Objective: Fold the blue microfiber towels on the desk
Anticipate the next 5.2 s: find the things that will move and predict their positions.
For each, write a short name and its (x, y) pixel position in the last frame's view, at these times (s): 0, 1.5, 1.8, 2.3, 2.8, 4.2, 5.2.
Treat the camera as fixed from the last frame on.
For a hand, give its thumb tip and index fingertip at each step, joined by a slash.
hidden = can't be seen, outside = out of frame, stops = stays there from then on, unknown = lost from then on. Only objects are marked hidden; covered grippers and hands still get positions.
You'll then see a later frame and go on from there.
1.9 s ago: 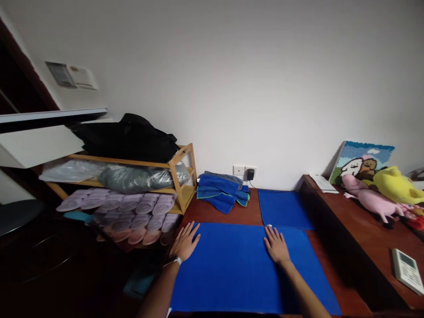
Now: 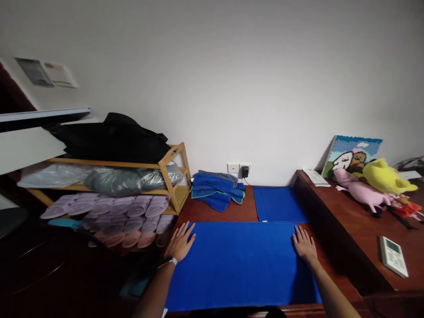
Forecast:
right hand: (294, 235)/(295, 226) (295, 232)/(295, 225) (241, 236)/(240, 224) (279, 235)/(281, 226) (293, 234)/(296, 226) (293, 233)/(296, 225) (271, 233)/(274, 224)

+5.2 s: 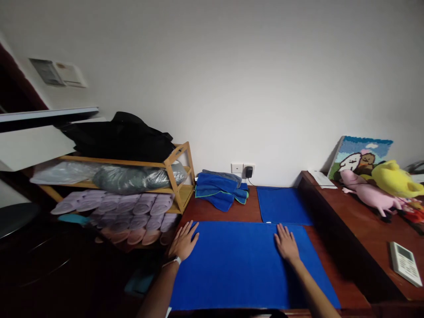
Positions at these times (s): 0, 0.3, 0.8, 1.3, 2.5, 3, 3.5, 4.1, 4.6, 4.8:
left hand: (197, 233)/(198, 222) (197, 233)/(198, 222) (197, 233)/(198, 222) (197, 234)/(198, 223) (197, 233)/(198, 222) (197, 233)/(198, 222) (196, 232)/(197, 222) (194, 252)/(196, 238) stops
right hand: (275, 235)/(278, 225) (297, 236)/(301, 227) (274, 229)/(275, 219) (253, 235)/(254, 224) (223, 238)/(225, 225) (260, 238)/(264, 228) unknown

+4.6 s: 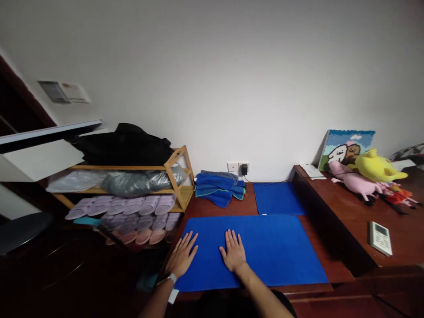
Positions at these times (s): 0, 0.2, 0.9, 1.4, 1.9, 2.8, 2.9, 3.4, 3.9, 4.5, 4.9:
left hand: (198, 247)/(199, 234) (198, 246)/(198, 233) (197, 245)/(198, 232) (198, 245)/(199, 233) (197, 245)/(199, 232) (197, 245)/(198, 233) (197, 245)/(199, 233) (196, 246)/(198, 233) (196, 247)/(197, 235) (194, 227)/(195, 219) (196, 227)/(195, 219)
right hand: (219, 246)/(223, 233) (241, 245)/(246, 232) (295, 247)/(299, 235) (223, 274)/(223, 253) (248, 265)/(254, 247) (263, 240)/(267, 227) (243, 238)/(246, 225) (265, 227)/(269, 218) (291, 223)/(292, 215) stops

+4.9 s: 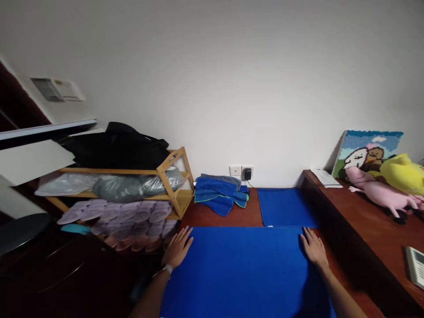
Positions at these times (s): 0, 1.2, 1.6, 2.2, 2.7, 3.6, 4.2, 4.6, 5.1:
blue microfiber towel: (248, 269) (248, 269) (243, 263) (229, 272) (211, 271) (203, 278) (224, 261) outside outside

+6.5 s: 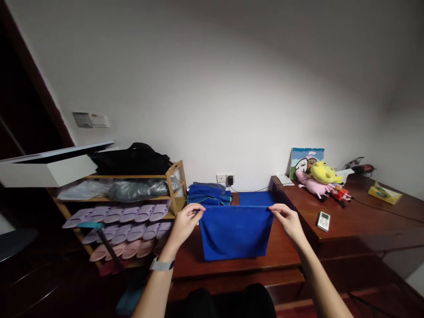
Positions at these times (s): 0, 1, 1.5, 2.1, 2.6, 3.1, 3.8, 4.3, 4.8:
blue microfiber towel: (235, 232) (238, 253) (239, 250) (236, 248) (241, 239) (243, 230) (220, 253) (224, 250) (222, 248)
left hand: (203, 212)/(204, 212) (209, 223)/(209, 221) (206, 226)/(208, 228) (205, 225)/(204, 222) (207, 221)/(209, 223) (211, 233)/(211, 233) (183, 271)/(185, 271) (201, 246)/(204, 241) (207, 248)/(206, 238)
right hand: (275, 212)/(271, 211) (272, 222)/(270, 221) (274, 226)/(269, 225) (270, 220)/(268, 221) (278, 216)/(273, 217) (247, 190)/(241, 189) (243, 256)/(242, 246) (245, 234)/(244, 227) (243, 229)/(244, 222)

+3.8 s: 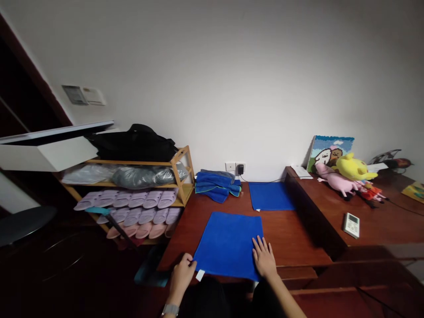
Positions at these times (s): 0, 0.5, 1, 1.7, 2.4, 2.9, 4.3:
left hand: (193, 261)/(194, 261) (210, 236)/(213, 231) (216, 237)/(214, 227) (249, 225)/(249, 216) (219, 222)/(217, 214) (217, 221)/(216, 214) (228, 218)/(227, 210)
right hand: (254, 249)/(253, 238) (256, 227)/(255, 219) (253, 221)/(254, 212) (253, 221)/(254, 213) (252, 221)/(254, 213) stops

